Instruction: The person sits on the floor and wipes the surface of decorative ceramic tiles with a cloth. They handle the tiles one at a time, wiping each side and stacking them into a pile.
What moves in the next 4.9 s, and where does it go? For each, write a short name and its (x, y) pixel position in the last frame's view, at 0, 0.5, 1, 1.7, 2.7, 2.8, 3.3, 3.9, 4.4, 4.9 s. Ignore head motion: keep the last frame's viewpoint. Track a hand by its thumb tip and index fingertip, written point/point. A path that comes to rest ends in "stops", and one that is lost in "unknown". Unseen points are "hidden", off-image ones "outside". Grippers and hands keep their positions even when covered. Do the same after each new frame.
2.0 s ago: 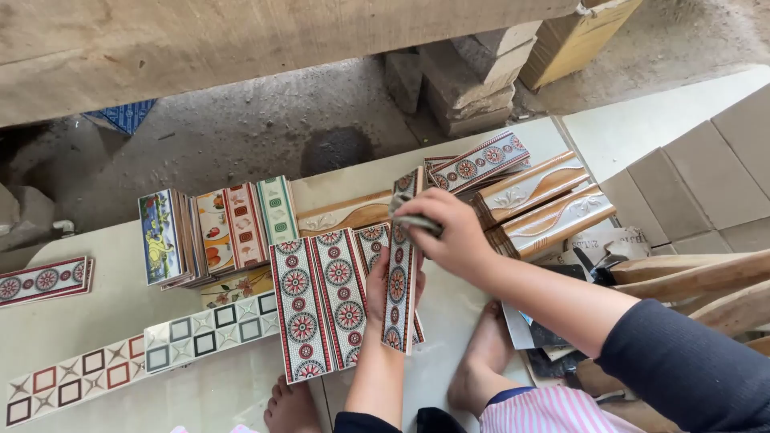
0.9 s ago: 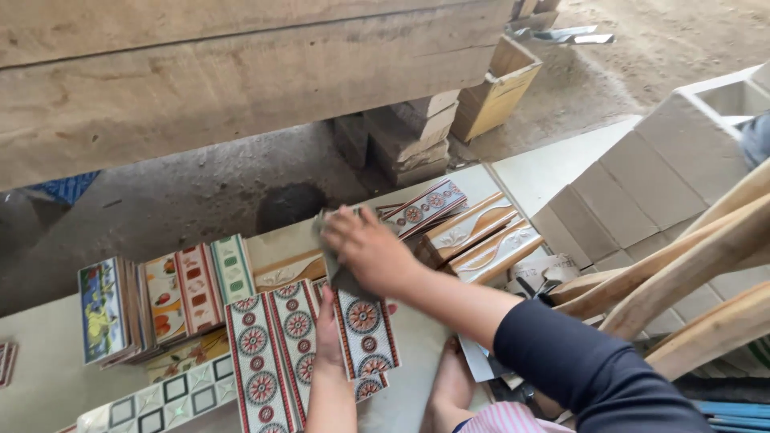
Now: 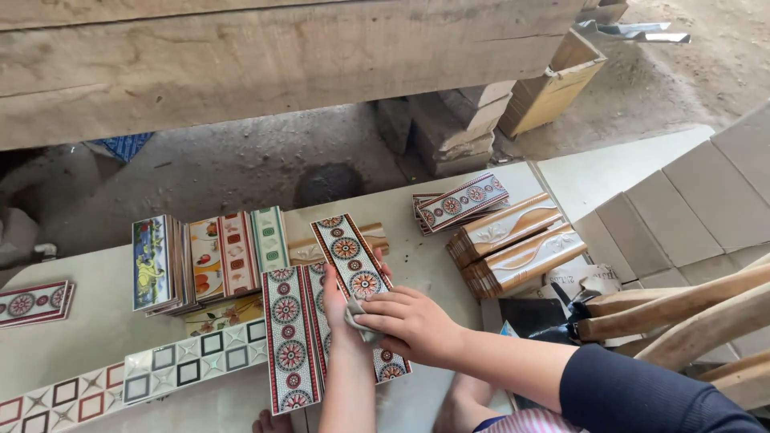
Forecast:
orange medallion border tile: (359, 278) (376, 276) (376, 274) (354, 273) (305, 280) (308, 284) (377, 279) (402, 285) stops
grey-green cloth: (363, 320) (376, 299) (358, 307) (327, 250) (331, 306) (335, 317) (342, 212) (422, 205) (433, 219) (432, 230)
left hand: (330, 262)/(368, 251) (350, 259)/(387, 253) (317, 276)/(344, 253) (292, 313)/(318, 287) (268, 297)/(303, 254) (264, 300)/(299, 257) (349, 280)/(392, 269) (391, 283)/(414, 273) (380, 282)/(408, 269) (406, 278)/(411, 273)
right hand: (372, 343)/(357, 319) (378, 308)/(374, 293) (364, 329)/(342, 293) (332, 265)/(321, 227) (322, 332)/(296, 295) (325, 346)/(301, 310) (344, 230)/(341, 193) (408, 179)/(412, 204) (421, 188)/(423, 210) (414, 203)/(420, 215)

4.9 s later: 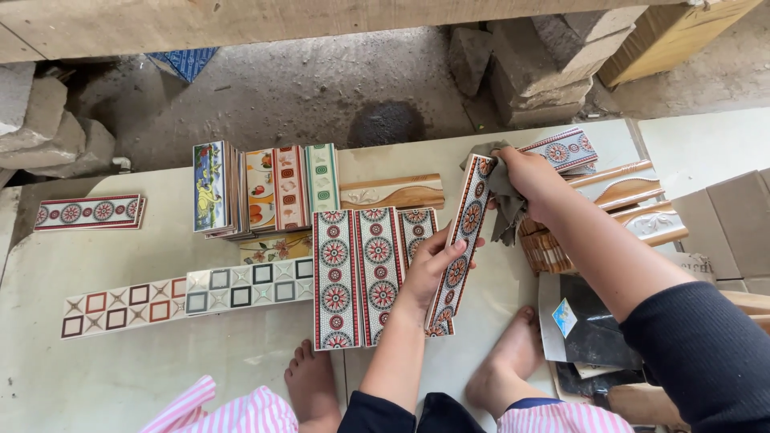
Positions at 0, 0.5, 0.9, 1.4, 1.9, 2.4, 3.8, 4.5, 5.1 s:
orange medallion border tile: (462, 243) (460, 239) (461, 243) (456, 239) (465, 248) (453, 242) (422, 230) (421, 230) (444, 238)
grey-green cloth: (503, 188) (500, 180) (499, 185) (460, 148) (470, 153) (511, 138) (433, 218) (417, 244) (451, 185)
left hand: (468, 237)/(474, 234) (460, 238)/(466, 236) (464, 242)/(472, 234) (454, 239)/(465, 231) (464, 242)/(475, 233) (433, 231)/(465, 216) (388, 225)/(427, 211) (387, 216)/(438, 212) (412, 226)/(453, 224)
right hand: (488, 154)/(491, 168) (491, 143)/(488, 163) (488, 154)/(491, 164) (455, 147)/(456, 138) (464, 145)/(461, 156) (542, 103)/(540, 111) (434, 235)/(413, 214) (427, 256)/(403, 237) (449, 203)/(452, 159)

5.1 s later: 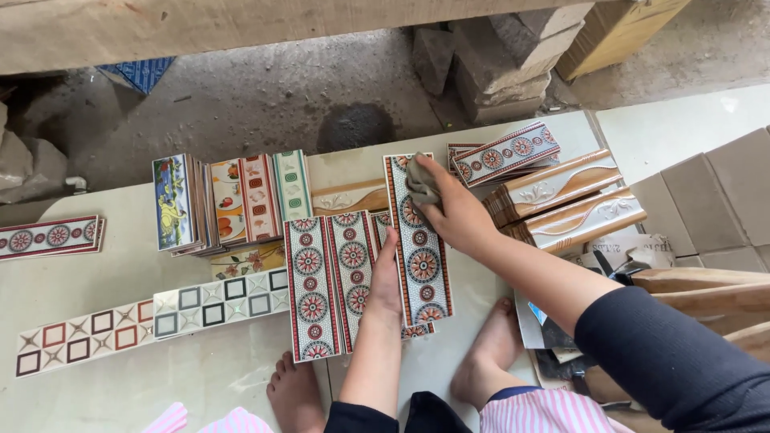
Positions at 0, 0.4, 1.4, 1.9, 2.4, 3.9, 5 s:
orange medallion border tile: (419, 238) (408, 244) (403, 274) (402, 266) stops
orange medallion border tile: (507, 153) (507, 153) (507, 153) (507, 153) (507, 153) (509, 139) (409, 230)
grey-green cloth: (421, 185) (440, 260) (446, 315) (453, 270) (434, 223) (537, 150) (417, 289)
left hand: (386, 228)/(427, 224) (383, 225)/(386, 227) (444, 240)/(433, 220) (306, 369)/(302, 361) (370, 312)/(455, 293) (471, 232)/(452, 186) (370, 215)/(423, 195)
right hand: (421, 203)/(421, 159) (413, 257)/(419, 241) (414, 289)/(418, 285) (430, 268)/(439, 268) (431, 234)/(454, 221) (519, 129)/(529, 83) (408, 310)/(397, 258)

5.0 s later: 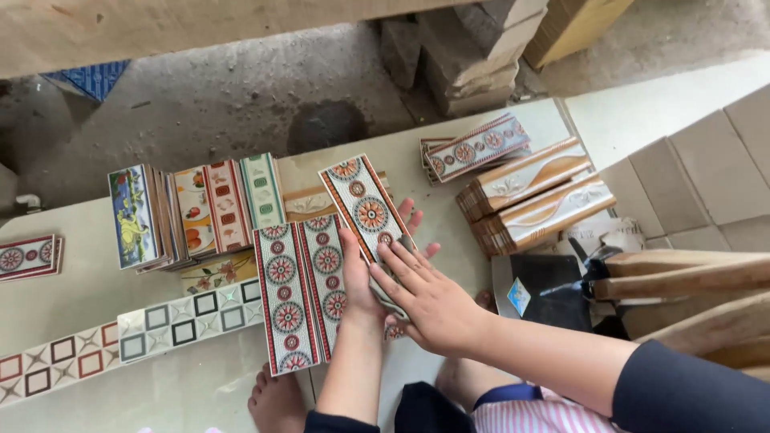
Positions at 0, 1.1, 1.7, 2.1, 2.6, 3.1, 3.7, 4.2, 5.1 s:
orange medallion border tile: (380, 235) (437, 267) (377, 249) (349, 237) (389, 248) (381, 247) (343, 237) (386, 253) (331, 230)
grey-green cloth: (390, 296) (492, 155) (373, 244) (367, 318) (369, 182) (367, 244) (383, 307) (403, 194) (396, 294)
left hand: (338, 223)/(392, 198) (420, 249)/(456, 232) (341, 217)/(392, 205) (316, 221)/(355, 206) (351, 223)/(383, 212) (338, 224)/(382, 220) (310, 218)/(354, 202) (353, 225)/(398, 211) (298, 218)/(343, 205)
right hand: (382, 318)/(368, 266) (481, 110)/(472, 134) (367, 263)/(364, 216) (369, 343)/(348, 295) (368, 199)/(357, 178) (369, 263)/(358, 243) (368, 298)/(358, 289) (402, 168)/(407, 164) (384, 293)/(388, 279)

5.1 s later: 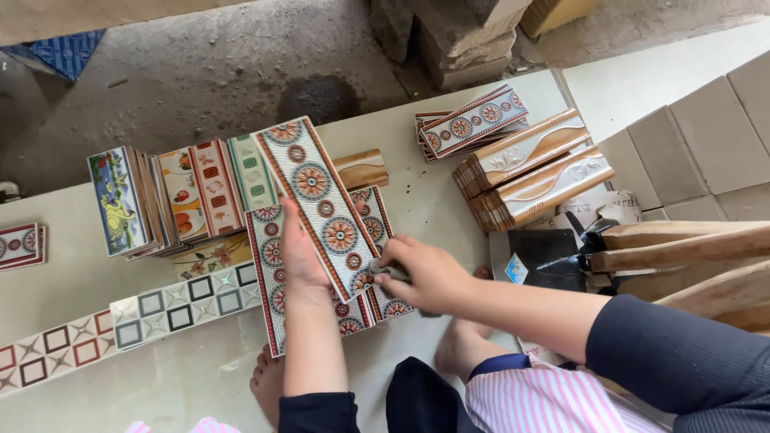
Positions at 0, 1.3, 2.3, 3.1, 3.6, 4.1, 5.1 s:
orange medallion border tile: (322, 209) (393, 223) (413, 233) (402, 234) (407, 236) (407, 233) (378, 227)
grey-green cloth: (392, 273) (396, 234) (404, 202) (401, 191) (400, 220) (397, 226) (394, 299)
left hand: (288, 198)/(334, 183) (360, 208)/(404, 207) (378, 213)/(416, 214) (372, 209)/(410, 206) (378, 214)/(418, 213) (378, 211)/(414, 212) (356, 205)/(369, 196)
right hand: (379, 272)/(383, 258) (388, 244)/(409, 238) (393, 222)/(415, 210) (392, 207)/(409, 195) (399, 225)/(411, 222) (399, 231)/(405, 233) (394, 302)/(408, 303)

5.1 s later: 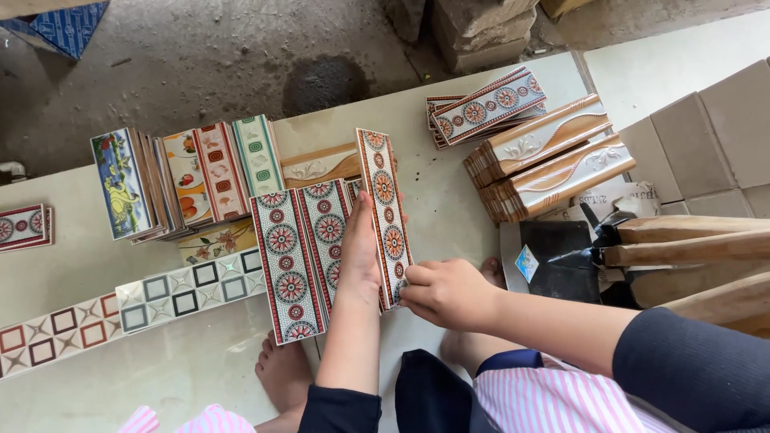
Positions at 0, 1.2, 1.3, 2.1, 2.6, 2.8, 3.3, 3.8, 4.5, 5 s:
orange medallion border tile: (387, 216) (428, 232) (426, 231) (414, 229) (391, 217) (393, 218) (438, 230) (441, 236) (442, 244) (439, 244)
grey-green cloth: (403, 291) (470, 157) (471, 156) (412, 196) (390, 298) (393, 289) (423, 216) (427, 229) (455, 177) (427, 210)
left hand: (364, 194)/(378, 184) (411, 206)/(429, 200) (410, 208)/(428, 199) (383, 203)/(415, 196) (359, 196)/(397, 190) (365, 198)/(393, 188) (417, 206)/(425, 186) (413, 218)/(426, 202) (416, 211)/(431, 188) (414, 219)/(435, 205)
right hand: (403, 295)/(417, 296) (452, 155)/(455, 152) (451, 155)/(455, 152) (402, 205)/(411, 201) (390, 316)/(405, 308) (394, 303)/(410, 295) (419, 224)/(427, 217) (425, 235)/(439, 235) (438, 183)/(451, 179) (422, 214)/(434, 209)

